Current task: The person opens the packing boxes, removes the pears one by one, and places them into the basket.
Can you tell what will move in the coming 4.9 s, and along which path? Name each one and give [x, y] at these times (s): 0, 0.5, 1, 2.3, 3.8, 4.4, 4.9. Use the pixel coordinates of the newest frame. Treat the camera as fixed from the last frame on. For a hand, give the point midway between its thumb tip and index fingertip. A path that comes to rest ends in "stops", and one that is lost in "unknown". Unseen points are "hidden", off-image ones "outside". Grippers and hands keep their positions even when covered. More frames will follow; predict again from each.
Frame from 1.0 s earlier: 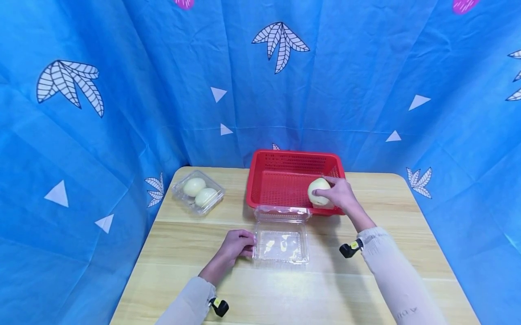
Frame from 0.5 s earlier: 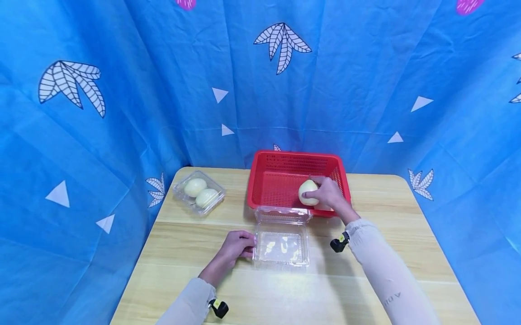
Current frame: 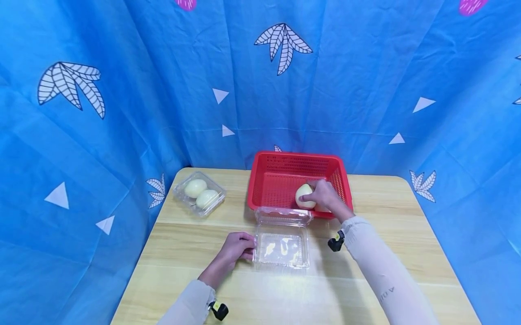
right hand: [298, 196] [296, 201] [293, 204] [305, 199] [306, 241] [308, 248] [307, 247]

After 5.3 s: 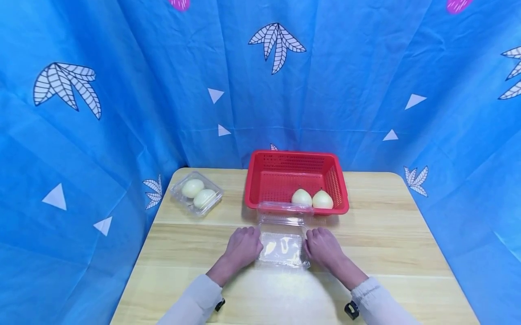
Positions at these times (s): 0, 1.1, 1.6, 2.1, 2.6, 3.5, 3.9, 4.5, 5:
empty open clear clamshell box: [283, 237] [314, 240] [337, 240] [360, 241] [375, 232] [375, 212] [373, 205] stops
left hand: [253, 241] [284, 245] [308, 247] [330, 247] [347, 241] [351, 224] [349, 216] [352, 208] [358, 221]
right hand: [306, 242] [337, 246] [359, 248] [384, 248] [398, 242] [399, 222] [396, 215] [396, 210] [395, 209]

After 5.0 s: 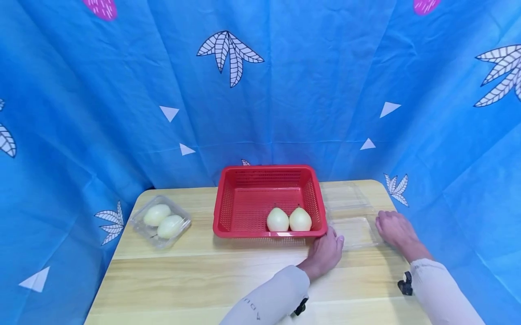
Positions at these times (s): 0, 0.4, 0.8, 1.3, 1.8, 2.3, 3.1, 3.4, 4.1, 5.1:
left hand: [337, 239] [325, 250] [306, 260] [280, 259] [257, 250] [226, 236] [187, 224] [171, 221] [144, 211] [124, 218]
right hand: [377, 222] [378, 221] [371, 219] [350, 213] [311, 215] [261, 227] [214, 245] [203, 249] [187, 245] [178, 238]

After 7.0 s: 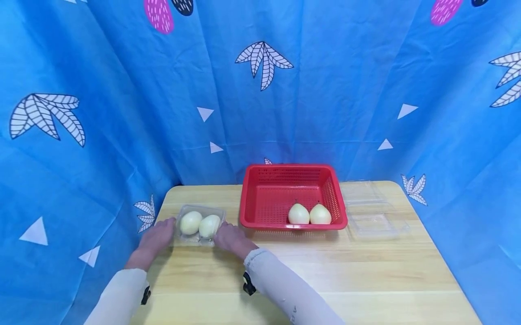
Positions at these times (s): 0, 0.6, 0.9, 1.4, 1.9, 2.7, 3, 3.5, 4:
clear clamshell box with two pears: [200, 225] [205, 232] [207, 236] [212, 241] [217, 246] [232, 253] [240, 256] [250, 257] [260, 258]
left hand: [169, 224] [171, 238] [171, 244] [177, 247] [184, 255] [199, 260] [205, 262] [215, 266] [223, 266]
right hand: [219, 234] [225, 237] [228, 241] [233, 245] [240, 248] [257, 257] [266, 261] [277, 265] [288, 264]

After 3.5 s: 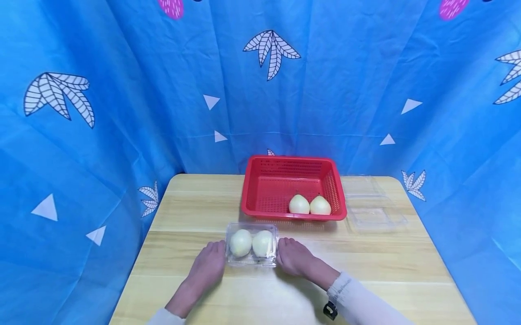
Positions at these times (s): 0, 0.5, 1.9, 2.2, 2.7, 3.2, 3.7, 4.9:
clear clamshell box with two pears: [252, 244] [262, 244] [266, 245] [267, 245] [265, 243] [262, 244] [257, 243] [245, 245]
left hand: [217, 252] [224, 252] [236, 244] [237, 243] [237, 243] [233, 245] [228, 249] [215, 252]
right hand: [277, 253] [287, 252] [293, 252] [294, 252] [293, 251] [287, 246] [283, 243] [271, 243]

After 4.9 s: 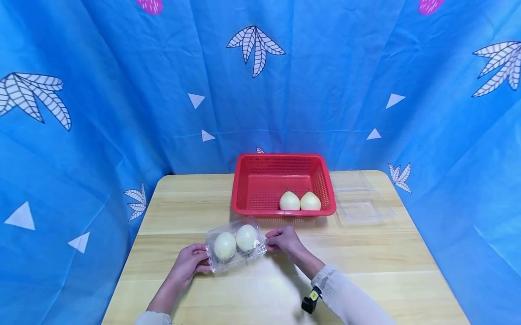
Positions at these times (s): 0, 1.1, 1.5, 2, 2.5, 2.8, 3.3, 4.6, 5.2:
clear clamshell box with two pears: [236, 245] [217, 246] [215, 244] [212, 241] [211, 239] [210, 238] stops
left hand: [206, 254] [190, 266] [189, 264] [190, 264] [192, 265] [193, 264] [195, 262] [201, 261] [201, 261]
right hand: [262, 242] [245, 238] [240, 235] [232, 238] [226, 243] [223, 245] [221, 247] stops

